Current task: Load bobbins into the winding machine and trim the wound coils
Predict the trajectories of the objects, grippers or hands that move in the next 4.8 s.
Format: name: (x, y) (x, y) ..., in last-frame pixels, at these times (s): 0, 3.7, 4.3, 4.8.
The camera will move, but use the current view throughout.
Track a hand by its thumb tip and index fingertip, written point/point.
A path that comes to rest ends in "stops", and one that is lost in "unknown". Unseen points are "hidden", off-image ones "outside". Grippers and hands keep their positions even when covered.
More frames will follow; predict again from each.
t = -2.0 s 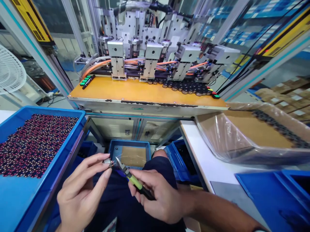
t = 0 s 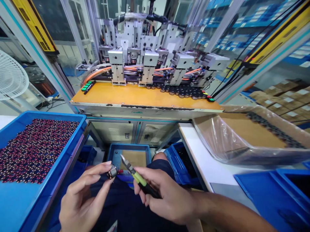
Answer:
left hand: (107, 183)/(98, 178) (284, 102)/(282, 95) (275, 118)/(273, 113) (306, 129)/(293, 127)
right hand: (144, 206)/(135, 194) outside/(304, 209) (308, 216)/(290, 210) outside/(303, 214)

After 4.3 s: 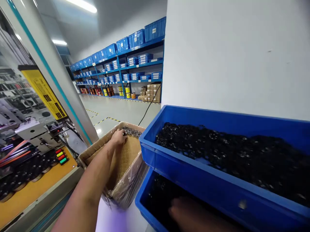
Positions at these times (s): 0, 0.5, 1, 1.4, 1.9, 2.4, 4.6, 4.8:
left hand: (128, 136)/(127, 132) (119, 160)/(117, 159) unknown
right hand: (179, 224)/(174, 226) (180, 223)/(176, 231) (164, 210)/(164, 217) unknown

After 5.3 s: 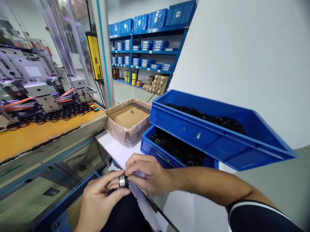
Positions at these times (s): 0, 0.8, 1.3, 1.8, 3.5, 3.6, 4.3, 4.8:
metal stator ring: (122, 182) (120, 181) (124, 183) (125, 176) hidden hidden hidden hidden
metal stator ring: (132, 111) (132, 111) (132, 111) (132, 111) (132, 111) (132, 111) (121, 130) (103, 161)
black plastic bobbin cap: (126, 182) (126, 179) (125, 179) (127, 173) hidden hidden hidden hidden
left hand: (127, 189)/(125, 172) (128, 187)/(120, 170) (122, 185)/(125, 178) (123, 177)/(120, 166) (80, 111)/(77, 107) (98, 109)/(96, 104) unknown
right hand: (126, 179)/(125, 179) (129, 182)/(126, 177) (131, 181)/(127, 178) (130, 177)/(127, 172) (156, 149)/(157, 150) (157, 148)/(157, 149) (163, 148)/(159, 152) (157, 137)/(154, 140)

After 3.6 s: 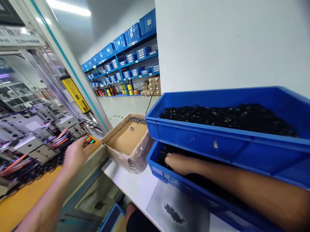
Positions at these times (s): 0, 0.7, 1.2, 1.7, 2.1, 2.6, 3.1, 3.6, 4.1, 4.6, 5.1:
metal stator ring: (132, 129) (121, 160) (98, 226) outside outside outside outside outside outside outside outside
right hand: (172, 170)/(172, 173) (178, 169)/(175, 175) (165, 157)/(164, 161) outside outside outside outside outside outside outside outside

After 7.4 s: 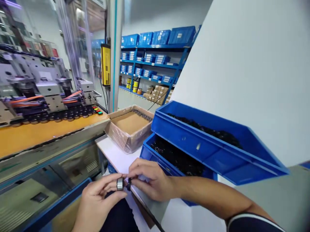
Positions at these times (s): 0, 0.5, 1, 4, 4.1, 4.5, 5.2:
metal stator ring: (120, 184) (126, 184) (130, 186) hidden hidden hidden hidden
metal stator ring: hidden hidden hidden hidden hidden (139, 116) (117, 186)
left hand: (124, 192)/(123, 177) (135, 188)/(125, 175) (135, 194)/(128, 179) (141, 117)/(140, 114) (142, 117)/(141, 114) (142, 118)/(141, 113) (118, 191)/(119, 179)
right hand: (129, 182)/(125, 180) (137, 186)/(132, 179) (137, 192)/(134, 179) unknown

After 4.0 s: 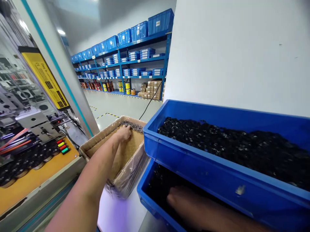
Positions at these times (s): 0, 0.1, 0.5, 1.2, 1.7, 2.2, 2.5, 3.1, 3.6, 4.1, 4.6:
left hand: (133, 133)/(131, 129) (134, 132)/(132, 128) (125, 147)/(124, 137) unknown

